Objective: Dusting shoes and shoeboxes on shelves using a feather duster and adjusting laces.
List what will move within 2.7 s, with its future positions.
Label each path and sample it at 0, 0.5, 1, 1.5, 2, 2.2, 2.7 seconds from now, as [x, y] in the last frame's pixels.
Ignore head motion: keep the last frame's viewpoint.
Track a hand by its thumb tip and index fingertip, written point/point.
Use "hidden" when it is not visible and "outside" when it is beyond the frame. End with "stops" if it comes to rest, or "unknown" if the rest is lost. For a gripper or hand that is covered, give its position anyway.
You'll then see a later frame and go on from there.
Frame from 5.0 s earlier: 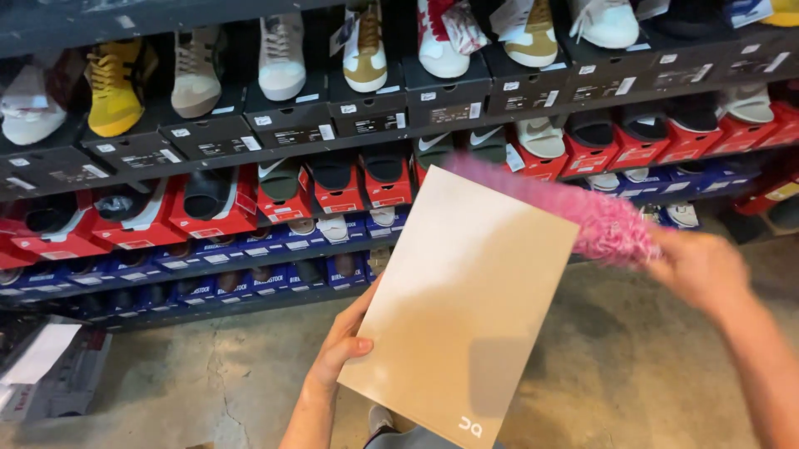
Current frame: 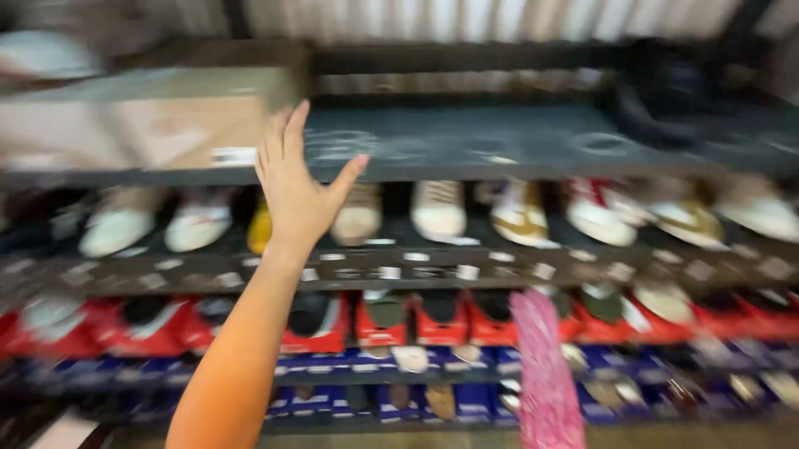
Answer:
pink feather duster: hidden hidden [743, 380] [736, 295] [679, 398] outside outside
black running shoe: [664, 94] [664, 94] [721, 139] [621, 329] [502, 407] [479, 341] [497, 390]
left hand: [366, 164]/[304, 106] [705, 169]/[701, 93] [676, 220]/[716, 193] outside/[627, 383] [454, 406]/[491, 400] [444, 404]/[470, 393] [466, 415]/[464, 379]

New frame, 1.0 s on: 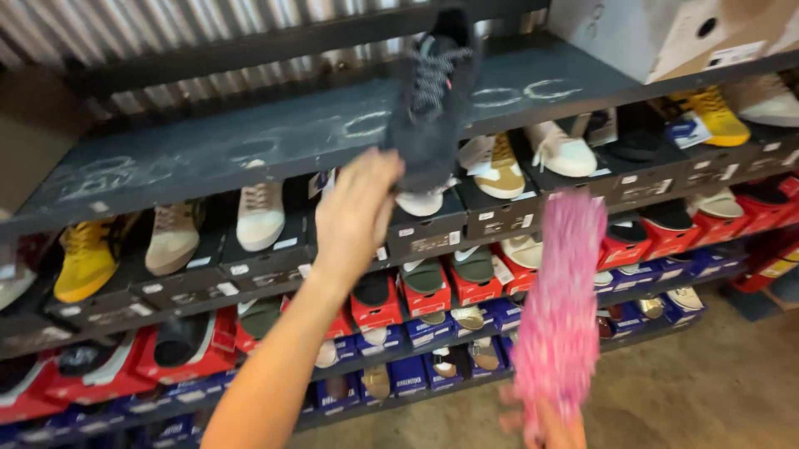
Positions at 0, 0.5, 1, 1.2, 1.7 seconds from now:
pink feather duster: [562, 312] [496, 246] [496, 344] [396, 445] outside
black running shoe: [433, 102] [424, 297] [320, 396] [309, 335] [315, 381]
left hand: [389, 195]/[397, 166] [373, 444]/[339, 367] [268, 408]/[307, 393] [270, 406]/[300, 388] [265, 418]/[284, 379]
right hand: [555, 425]/[540, 416] [429, 355]/[439, 332] outside outside outside

